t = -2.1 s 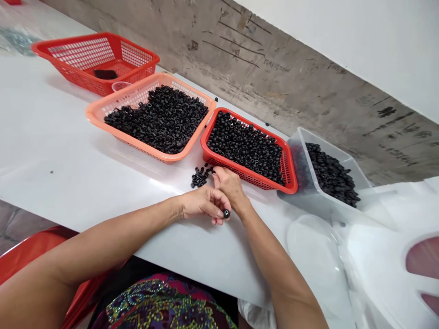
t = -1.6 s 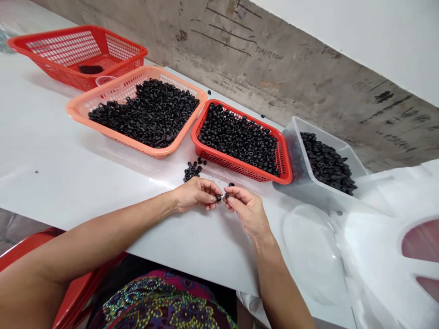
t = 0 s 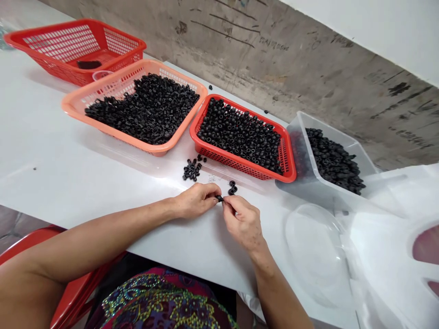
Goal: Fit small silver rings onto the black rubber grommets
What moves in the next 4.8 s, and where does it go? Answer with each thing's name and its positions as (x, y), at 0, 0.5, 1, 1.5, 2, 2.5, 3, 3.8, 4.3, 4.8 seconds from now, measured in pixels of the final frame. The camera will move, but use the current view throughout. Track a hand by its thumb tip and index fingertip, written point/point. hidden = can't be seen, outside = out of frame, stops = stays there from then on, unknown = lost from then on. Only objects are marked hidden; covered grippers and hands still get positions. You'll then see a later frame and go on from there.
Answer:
black rubber grommet: (219, 198) (218, 198) (219, 202) (215, 200) (220, 203) (237, 197) (256, 189) hidden hidden hidden
black rubber grommet: hidden hidden hidden hidden hidden hidden hidden hidden (221, 182) (212, 178)
left hand: (215, 200)/(220, 202) (214, 200)/(220, 202) (215, 203)/(219, 205) (212, 201)/(218, 204) (219, 203)/(223, 207) (228, 209)/(235, 202) (221, 191)/(223, 177) (200, 158)/(200, 153) (216, 181)/(222, 174) (217, 178)/(212, 178)
right hand: (227, 203)/(219, 206) (226, 204)/(218, 208) (222, 203)/(220, 204) (220, 203)/(218, 203) (222, 209)/(213, 197) (219, 207)/(210, 209) (257, 193)/(256, 177) (236, 183)/(237, 186) (222, 178)/(224, 176) (233, 177)/(232, 182)

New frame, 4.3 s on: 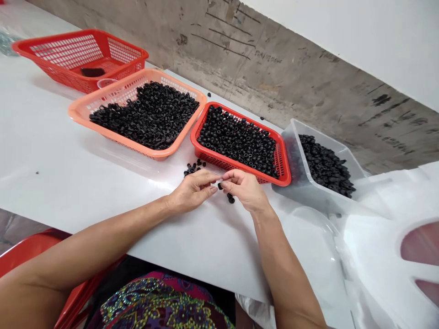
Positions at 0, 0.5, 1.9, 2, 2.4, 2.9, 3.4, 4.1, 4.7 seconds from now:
black rubber grommet: (220, 186) (212, 182) (216, 187) (215, 187) (202, 162) (201, 163) (217, 192) (220, 200) (219, 202)
small silver ring: hidden hidden (218, 184) (217, 184) (203, 161) (202, 162) (218, 191) hidden hidden
left hand: (216, 185)/(222, 179) (217, 183)/(212, 182) (218, 190)/(215, 185) (218, 189)/(215, 183) (203, 164)/(200, 160) (203, 167)/(200, 162) (219, 194)/(218, 189) (223, 204)/(224, 200) (215, 204)/(221, 204)
right hand: (222, 182)/(223, 180) (232, 181)/(231, 186) (217, 182)/(218, 178) (218, 182)/(218, 177) (210, 181)/(206, 180) (200, 184)/(195, 181) (227, 201)/(225, 196) (226, 203)/(225, 199) (226, 206)/(218, 207)

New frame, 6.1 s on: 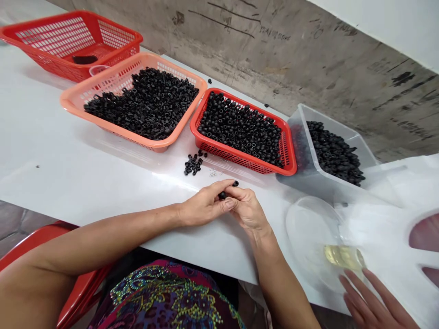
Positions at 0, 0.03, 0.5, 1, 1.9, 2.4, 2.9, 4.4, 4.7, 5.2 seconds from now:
black rubber grommet: hidden hidden hidden hidden hidden hidden (256, 145) (213, 171) (215, 175) (216, 177)
left hand: (232, 202)/(236, 182) (232, 202)/(236, 183) (228, 195)/(228, 173) (209, 162)/(207, 150) (198, 148)/(199, 142) (197, 151)/(199, 145) (201, 158)/(205, 155) (214, 173)/(214, 167) (217, 178)/(218, 170) (219, 181)/(222, 175)
right hand: (226, 199)/(216, 190) (225, 199)/(215, 190) (227, 191)/(221, 182) unknown

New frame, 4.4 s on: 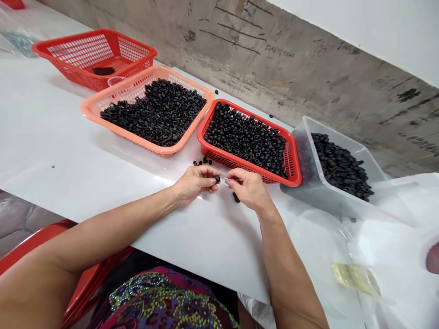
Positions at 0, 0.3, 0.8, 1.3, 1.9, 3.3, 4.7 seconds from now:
black rubber grommet: (217, 179) (220, 183) (220, 185) (216, 171) (206, 155) (222, 191) (223, 194)
small silver ring: (225, 179) (222, 182) (222, 184) (217, 171) (207, 154) (224, 191) hidden
left hand: (219, 181)/(219, 175) (221, 186)/(223, 178) (223, 189)/(226, 184) (216, 174)/(218, 166) (205, 158)/(208, 150) (224, 194)/(226, 187) (220, 195)/(225, 196)
right hand: (228, 179)/(226, 182) (225, 184)/(224, 188) (224, 187)/(226, 188) (224, 175)/(227, 179) (209, 178)/(202, 177) (232, 195)/(231, 191) (231, 199)/(223, 198)

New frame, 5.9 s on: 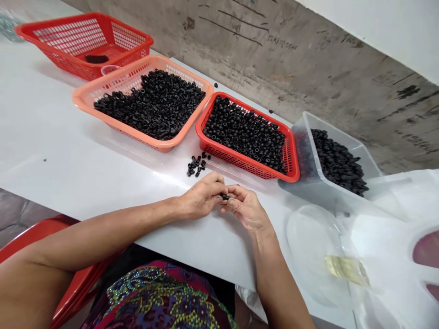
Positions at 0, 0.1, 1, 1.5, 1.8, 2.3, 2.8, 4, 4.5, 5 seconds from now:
black rubber grommet: (224, 196) (224, 198) (225, 191) (256, 187) (401, 141) hidden hidden hidden hidden hidden
black rubber grommet: hidden hidden hidden hidden hidden hidden (229, 183) (226, 162) (217, 172) (206, 157)
left hand: (221, 197)/(228, 201) (222, 197)/(228, 200) (227, 182)/(229, 182) (221, 174)/(222, 174) (221, 174)/(221, 172) (212, 161)/(211, 157) (204, 151)/(207, 151) (213, 158)/(216, 153) (220, 174)/(222, 169) (210, 162)/(209, 155)
right hand: (227, 200)/(221, 191) (227, 200)/(218, 190) (228, 193)/(221, 183) (253, 193)/(252, 177) (378, 143)/(406, 128) (247, 187)/(244, 181) (232, 188)/(227, 181) (230, 159)/(234, 153) (221, 167)/(222, 169) (224, 171)/(216, 173)

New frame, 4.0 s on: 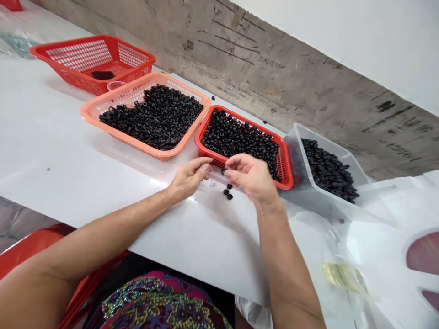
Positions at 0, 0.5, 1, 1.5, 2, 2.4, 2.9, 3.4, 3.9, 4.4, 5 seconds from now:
black rubber grommet: (224, 171) (216, 180) (205, 166) (207, 171) (209, 177) (214, 179) (211, 173) (205, 164) (201, 159) stops
left hand: (212, 167)/(215, 162) (218, 182)/(220, 178) (209, 171)/(208, 164) (212, 172)/(211, 165) (213, 183)/(213, 173) (220, 184)/(218, 177) (214, 171)/(213, 169) (208, 163)/(206, 161) (203, 160)/(204, 156) stops
right hand: (228, 169)/(232, 163) (219, 175)/(220, 178) (222, 179)/(215, 181) (218, 177)/(212, 180) (219, 175)/(216, 175) (218, 180)/(215, 179) (239, 204)/(237, 205) (221, 198)/(217, 202) (218, 176)/(213, 178) (222, 182)/(220, 187) (196, 185)/(195, 182)

